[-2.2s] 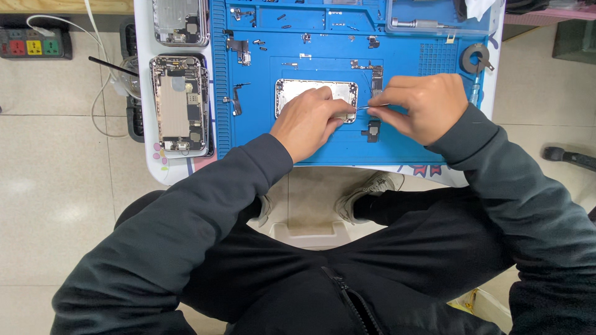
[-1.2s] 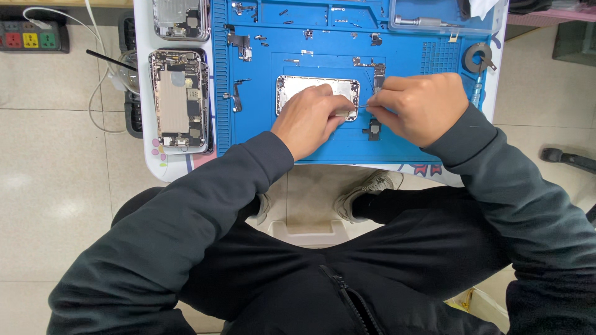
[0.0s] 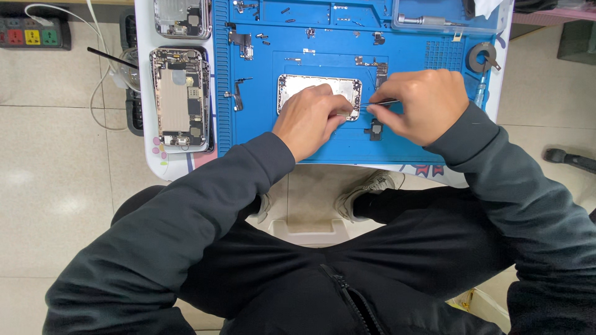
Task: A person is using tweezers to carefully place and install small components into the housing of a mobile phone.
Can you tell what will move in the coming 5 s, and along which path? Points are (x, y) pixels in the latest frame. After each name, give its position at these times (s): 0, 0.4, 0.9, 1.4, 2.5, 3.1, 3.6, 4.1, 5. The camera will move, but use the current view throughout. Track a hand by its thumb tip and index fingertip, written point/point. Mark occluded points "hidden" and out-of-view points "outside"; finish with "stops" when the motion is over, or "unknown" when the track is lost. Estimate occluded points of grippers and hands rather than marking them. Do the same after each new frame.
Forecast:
metal tweezers: (387, 102) (386, 102) (421, 72) (425, 72) (439, 101) stops
light blue precision screwdriver: (481, 88) (481, 88) (481, 88) (481, 88) (481, 88) (492, 115) (486, 66) (492, 89) (470, 111)
left hand: (341, 117)/(346, 109) (342, 116)/(347, 113) (347, 114)/(350, 107) (345, 115)/(349, 113) (345, 115)/(349, 113) (344, 123)/(346, 116) (273, 117)/(272, 134) (266, 115)/(260, 137) (308, 118)/(303, 125)
right hand: (374, 100)/(376, 101) (371, 102)/(375, 99) (419, 73)/(428, 71) (423, 75)/(436, 74) (469, 76)/(496, 90) (475, 90)/(489, 100) (487, 58)/(497, 49) (460, 66)/(472, 53) (438, 84)/(443, 74)

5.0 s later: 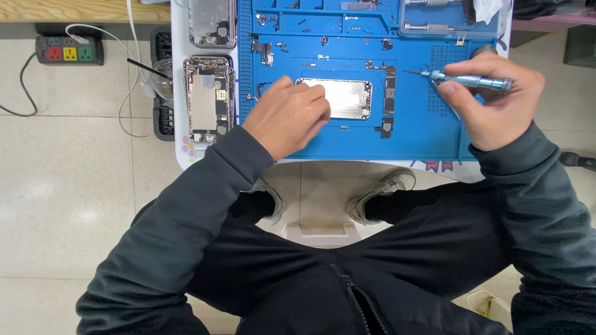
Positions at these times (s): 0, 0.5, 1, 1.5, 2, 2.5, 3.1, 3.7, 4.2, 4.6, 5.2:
light blue precision screwdriver: (463, 80) (437, 62) (442, 72) (438, 75) (437, 76) (437, 76) (434, 71) (392, 92) (386, 95) (385, 97) (380, 100)
left hand: (322, 114)/(318, 121) (365, 84)/(370, 90) (371, 81)/(377, 81) (374, 86)/(380, 85) (375, 86)/(379, 85) (375, 87)/(379, 85) (355, 120)/(356, 117) (349, 138)/(357, 117) (346, 135)/(357, 118) (343, 132)/(357, 117) (341, 131)/(358, 118)
right hand: (442, 79)/(447, 70) (410, 66)/(421, 58) (412, 67)/(409, 69) (407, 75)/(404, 74) (407, 77)/(403, 75) (405, 77)/(403, 76) (407, 70)/(404, 71) (375, 94)/(378, 97) (371, 98)/(373, 100) (370, 98)/(373, 100) (365, 101)/(368, 100)

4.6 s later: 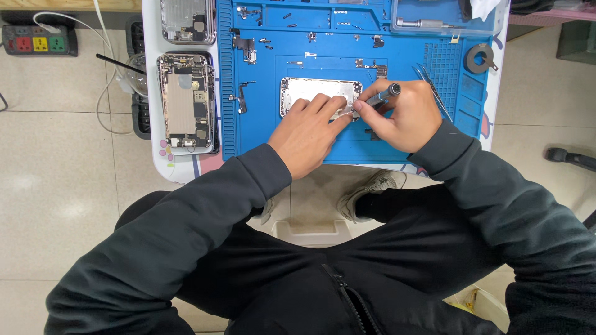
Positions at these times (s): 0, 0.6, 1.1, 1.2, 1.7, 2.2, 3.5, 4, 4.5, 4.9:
light blue precision screwdriver: (376, 99) (371, 102) (360, 101) (360, 101) (352, 101) (349, 101) (351, 101) stops
right hand: (361, 100)/(364, 102) (356, 103)/(358, 103) (357, 107)/(354, 82) (357, 106)/(355, 88) (355, 96)/(356, 91) (355, 99)/(358, 91) (351, 97)/(363, 94) (357, 94)/(356, 92) (352, 104)/(357, 92) (355, 100)/(355, 85)

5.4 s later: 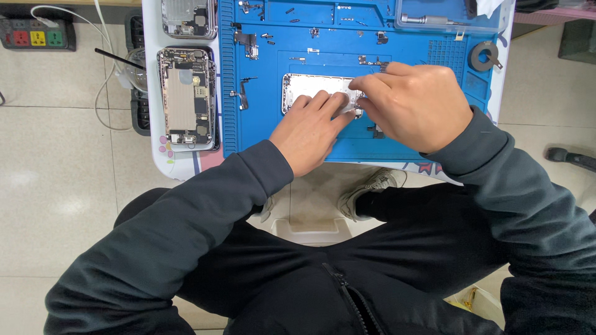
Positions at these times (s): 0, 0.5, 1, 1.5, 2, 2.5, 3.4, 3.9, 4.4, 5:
right hand: (361, 97)/(359, 86) (356, 100)/(360, 87) (365, 98)/(360, 88) (366, 103)/(366, 100) (368, 96)/(370, 96) (359, 95)/(386, 109) (380, 93)/(383, 115) (367, 99)/(372, 102) (371, 97)/(375, 96) (364, 96)/(369, 95)

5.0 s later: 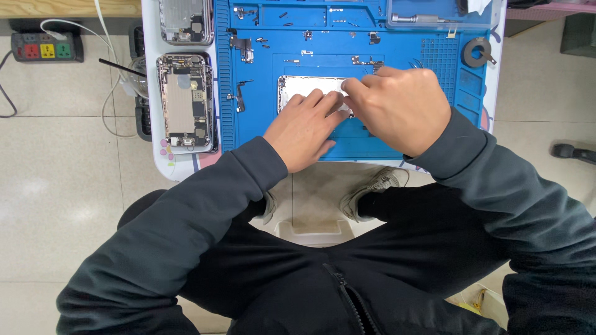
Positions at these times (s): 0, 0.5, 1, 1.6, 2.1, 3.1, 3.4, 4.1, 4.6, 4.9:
light blue precision screwdriver: (346, 95) (349, 93) (410, 85) (414, 82) (410, 82) (419, 76) (441, 63) (458, 49) (445, 56) (443, 57)
left hand: (331, 141)/(345, 116) (332, 140)/(344, 116) (332, 141)/(346, 113) (332, 135)/(347, 109) (332, 139)/(348, 108) (316, 120)/(317, 122) (285, 124)/(278, 127) (274, 122)/(271, 135) (272, 126)/(270, 137) (278, 129)/(271, 140)
right hand: (355, 94)/(359, 94) (357, 92)/(362, 94) (390, 77)/(394, 67) (399, 79)/(405, 69) (394, 80)/(399, 68) (409, 74)/(413, 70) (437, 50)/(438, 60) (453, 41)/(446, 49) (431, 48)/(432, 55) (429, 49)/(427, 56)

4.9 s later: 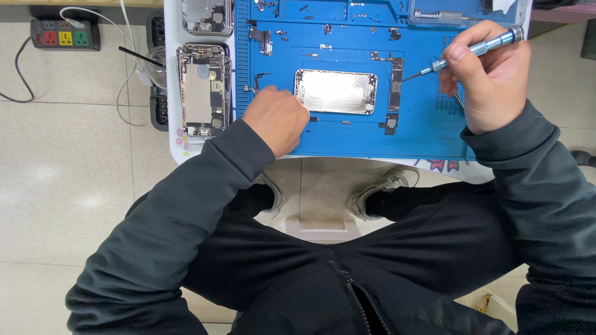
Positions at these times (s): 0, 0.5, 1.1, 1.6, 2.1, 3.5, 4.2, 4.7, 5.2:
light blue precision screwdriver: (466, 55) (465, 55) (450, 76) (448, 75) (449, 71) (447, 78) (443, 79) (442, 79) (429, 76)
left hand: (291, 123)/(284, 134) (341, 109)/(338, 117) (376, 89)/(385, 92) (377, 90)/(385, 94) (377, 91)/(383, 79) (384, 99)/(379, 99) (382, 98)/(378, 100) (380, 94)/(377, 100) (349, 121)/(353, 112)
right hand: (452, 47)/(449, 54) (452, 47)/(439, 53) (424, 75)/(424, 73) (421, 75)/(422, 72) (425, 69)/(425, 71) (426, 76)/(425, 78) (418, 79)/(420, 80) (417, 79)/(419, 78) (402, 77)/(407, 80)

